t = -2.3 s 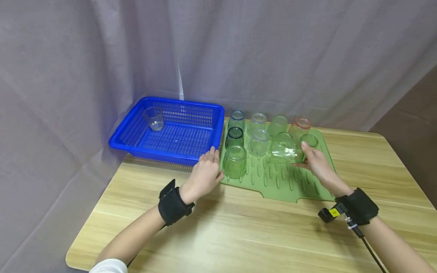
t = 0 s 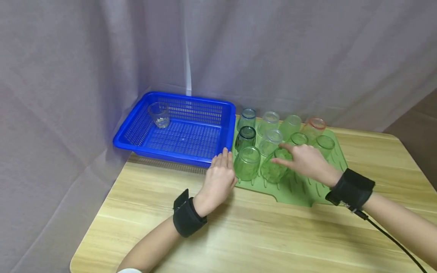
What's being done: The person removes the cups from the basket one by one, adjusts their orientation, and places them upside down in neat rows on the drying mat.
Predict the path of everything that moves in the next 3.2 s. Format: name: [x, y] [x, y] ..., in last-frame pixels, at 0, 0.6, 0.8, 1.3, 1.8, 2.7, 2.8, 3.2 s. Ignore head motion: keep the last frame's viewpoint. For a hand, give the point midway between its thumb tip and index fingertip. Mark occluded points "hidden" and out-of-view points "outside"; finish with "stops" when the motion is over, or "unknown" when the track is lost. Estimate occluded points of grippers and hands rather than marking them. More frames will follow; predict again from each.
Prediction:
left hand: [239, 162] [240, 163] [240, 163] [239, 163] [238, 162] [235, 153] [231, 147] unknown
right hand: [282, 152] [279, 154] [281, 155] [291, 159] [309, 183] [312, 203] [312, 203] unknown

